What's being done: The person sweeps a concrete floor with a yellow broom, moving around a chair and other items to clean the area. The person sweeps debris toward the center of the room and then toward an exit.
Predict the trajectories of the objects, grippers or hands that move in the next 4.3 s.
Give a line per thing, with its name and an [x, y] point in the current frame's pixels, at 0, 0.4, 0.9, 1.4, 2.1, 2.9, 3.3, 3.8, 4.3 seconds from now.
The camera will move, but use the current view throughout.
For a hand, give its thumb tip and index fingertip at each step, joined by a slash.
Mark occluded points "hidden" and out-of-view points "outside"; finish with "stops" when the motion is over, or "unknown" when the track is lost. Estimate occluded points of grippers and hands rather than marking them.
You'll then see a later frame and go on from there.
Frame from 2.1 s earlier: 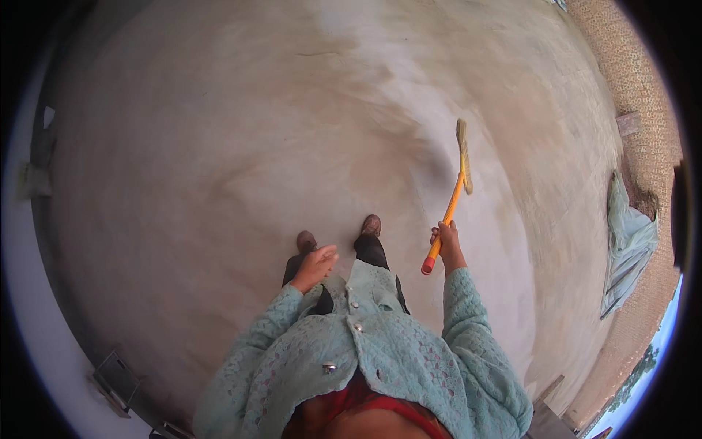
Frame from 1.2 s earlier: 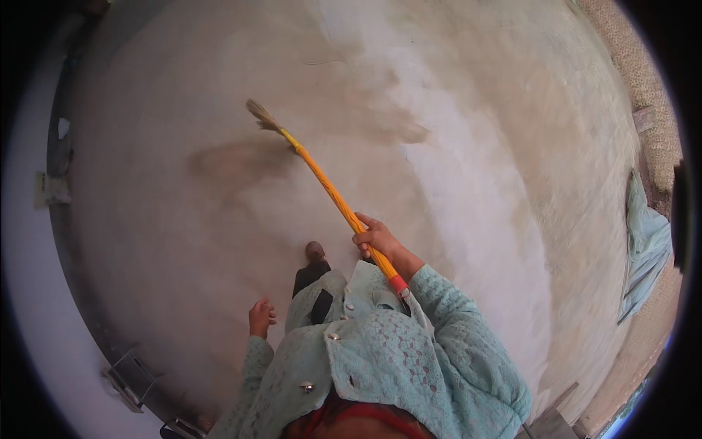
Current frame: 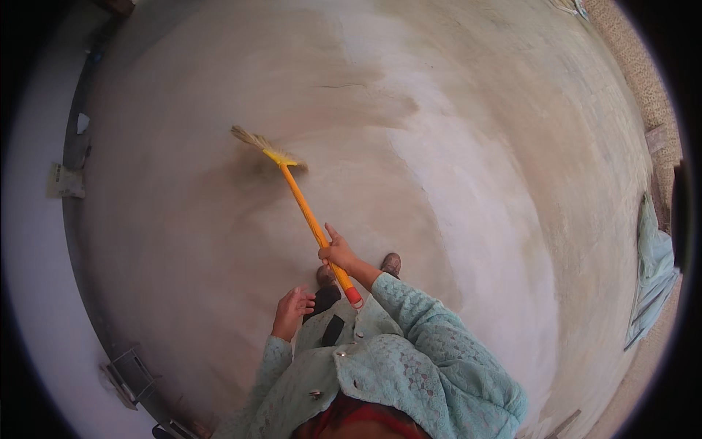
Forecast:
yellow broom: [301, 202] [376, 187] [365, 237] [273, 195] [354, 160] [224, 138] [337, 99] [342, 108] [243, 110]
left hand: [298, 292]/[307, 289] [372, 274]/[373, 274] [339, 292]/[336, 297] [292, 263]/[291, 266] [316, 234]/[315, 237] [236, 224]/[235, 220] [303, 181]/[305, 181] [321, 157]/[321, 157] [251, 168]/[251, 163]
right hand: [322, 256]/[329, 228] [366, 241]/[378, 221] [426, 301]/[423, 296] [443, 253]/[441, 245] [416, 233]/[416, 230] [403, 184]/[401, 184] [424, 199]/[422, 199] [434, 200]/[432, 201] [382, 119]/[382, 124]

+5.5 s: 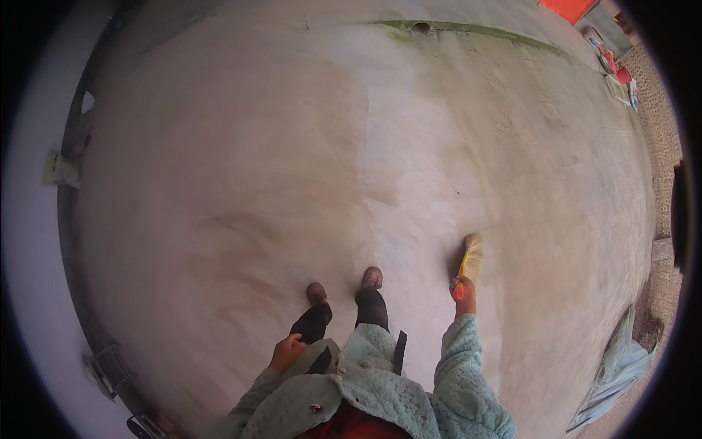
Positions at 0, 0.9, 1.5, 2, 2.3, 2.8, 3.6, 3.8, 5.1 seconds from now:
yellow broom: [465, 274] [293, 249] [456, 251] [320, 229] [266, 182] [279, 142] [273, 68] [240, 100] [193, 171]
left hand: [304, 344]/[300, 335] [283, 342]/[281, 332] [282, 345]/[279, 338] [296, 365]/[298, 368] [277, 330]/[280, 327] [245, 305]/[248, 301] [276, 300]/[279, 298] [288, 314]/[291, 311] [297, 325]/[301, 323]
right hand: [459, 277]/[457, 278] [332, 296]/[328, 267] [458, 292]/[458, 285] [332, 252]/[337, 253] [318, 198]/[317, 200] [295, 147]/[299, 147] [293, 75]/[293, 73] [254, 95]/[257, 94] [211, 157]/[212, 160]

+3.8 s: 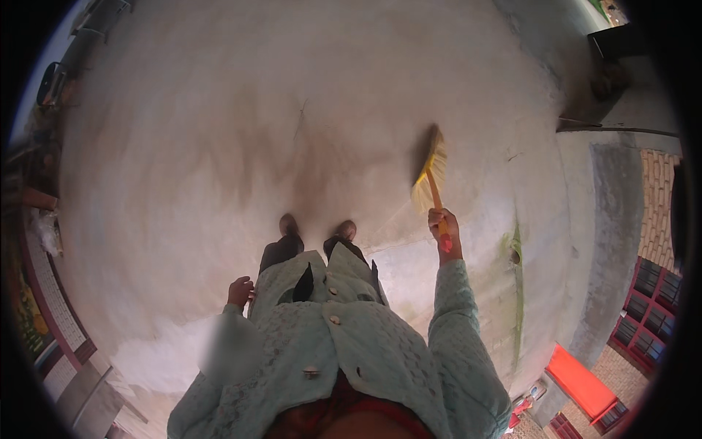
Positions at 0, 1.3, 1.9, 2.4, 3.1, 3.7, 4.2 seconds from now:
yellow broom: [434, 191] [358, 175] [339, 220] [388, 157] [369, 159] [234, 220] [343, 126]
left hand: [250, 284]/[251, 279] [243, 290]/[243, 285] [247, 299]/[247, 294] [250, 302]/[251, 297] stops
right hand: [439, 210]/[440, 213] [377, 202]/[373, 199] [364, 236]/[364, 239] [396, 213]/[394, 196] [378, 200]/[380, 190] [280, 250]/[272, 244] [353, 148]/[354, 147]

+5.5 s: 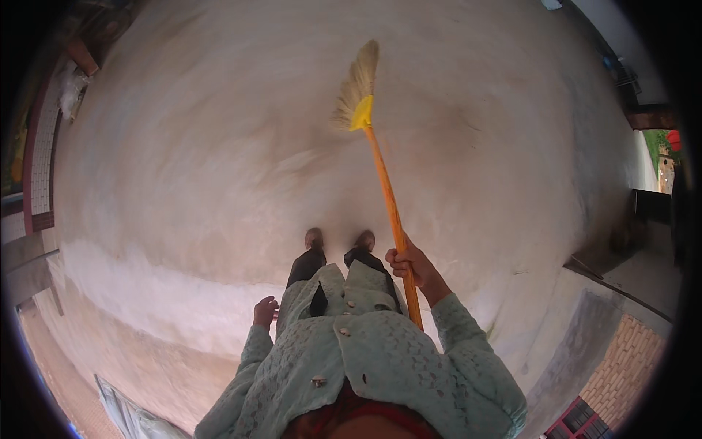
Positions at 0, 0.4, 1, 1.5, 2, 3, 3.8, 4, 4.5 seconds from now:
yellow broom: [385, 181] [289, 223] [453, 185] [391, 169] [275, 205] [366, 127] [394, 121] [419, 103] [310, 76]
left hand: [275, 303]/[275, 298] [265, 320]/[265, 316] [270, 306]/[270, 301] [279, 324]/[278, 323] [267, 273]/[268, 268] [246, 266]/[247, 263] [243, 274]/[244, 271] [241, 285]/[241, 283] [253, 265]/[255, 264]
right hand: [398, 257]/[394, 232] [305, 244]/[303, 243] [446, 207]/[451, 197] [405, 224]/[402, 200] [302, 228]/[292, 217] [380, 177]/[379, 156] [395, 140]/[399, 141] [408, 110]/[412, 113] [331, 101]/[332, 98]

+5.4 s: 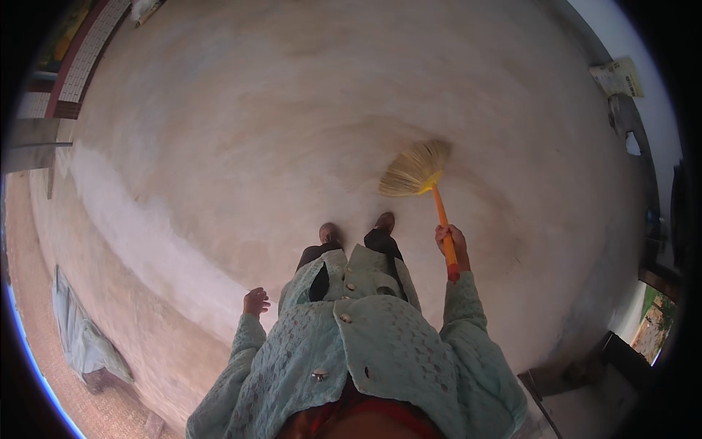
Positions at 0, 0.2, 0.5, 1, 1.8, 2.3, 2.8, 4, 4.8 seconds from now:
yellow broom: [441, 209] [482, 218] [468, 208] [355, 182] [455, 167] [276, 132] [318, 139] [302, 109] [354, 65]
left hand: [263, 293]/[263, 289] [267, 272]/[268, 268] [270, 288]/[270, 283] [263, 298]/[263, 291] [399, 205]/[394, 203] [294, 197]/[287, 201] [328, 197]/[323, 195] [300, 161]/[294, 158] [327, 137]/[322, 132]
right hand: [444, 225]/[442, 227] [476, 232]/[477, 233] [456, 236]/[460, 226] [363, 197]/[359, 195] [431, 188]/[439, 184] [345, 178]/[340, 166] [421, 229]/[434, 232] [410, 205]/[409, 211] [415, 175]/[404, 186]

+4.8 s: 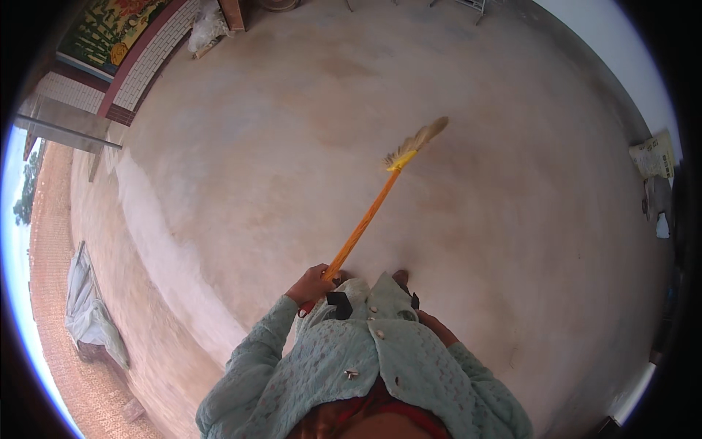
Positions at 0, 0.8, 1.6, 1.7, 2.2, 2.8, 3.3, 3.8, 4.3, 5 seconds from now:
yellow broom: [373, 210] [365, 184] [331, 147] [330, 149] [411, 185] [355, 121] [424, 152] [479, 161] [364, 112] [443, 88]
left hand: [334, 286]/[333, 275] [359, 238]/[355, 234] [322, 199]/[316, 196] [322, 197]/[316, 196] [369, 206]/[369, 211] [354, 172]/[351, 175] [332, 187]/[332, 190] [299, 229]/[297, 228] [305, 230]/[305, 230] [294, 173]/[294, 175]
right hand: [415, 310]/[405, 314] [455, 269]/[455, 268] [444, 227]/[441, 230] [444, 229]/[442, 231] [443, 230]/[445, 232] [344, 152]/[341, 160] [421, 168]/[420, 172] [476, 181]/[475, 179] [381, 130]/[377, 127] [448, 101]/[446, 103]

